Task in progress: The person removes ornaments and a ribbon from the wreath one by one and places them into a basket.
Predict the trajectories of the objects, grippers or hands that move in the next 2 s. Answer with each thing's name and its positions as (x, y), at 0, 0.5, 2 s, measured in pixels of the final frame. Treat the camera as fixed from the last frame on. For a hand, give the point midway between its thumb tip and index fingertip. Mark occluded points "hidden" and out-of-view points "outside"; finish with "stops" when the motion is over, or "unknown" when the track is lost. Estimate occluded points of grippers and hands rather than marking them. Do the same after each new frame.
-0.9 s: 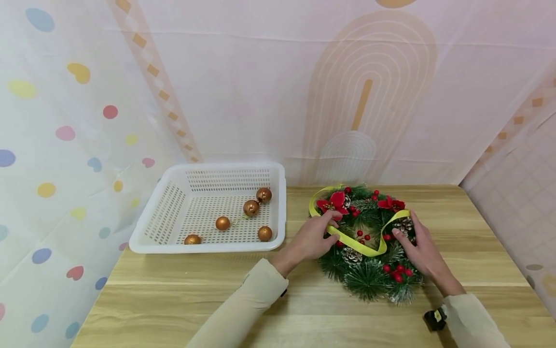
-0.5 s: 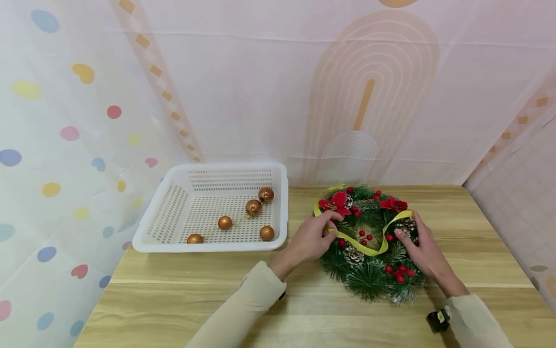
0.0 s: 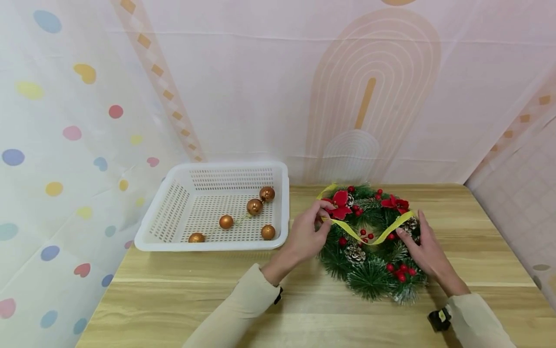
yellow ribbon: (347, 229) (341, 208) (279, 198)
left hand: (320, 215) (307, 203) (222, 168)

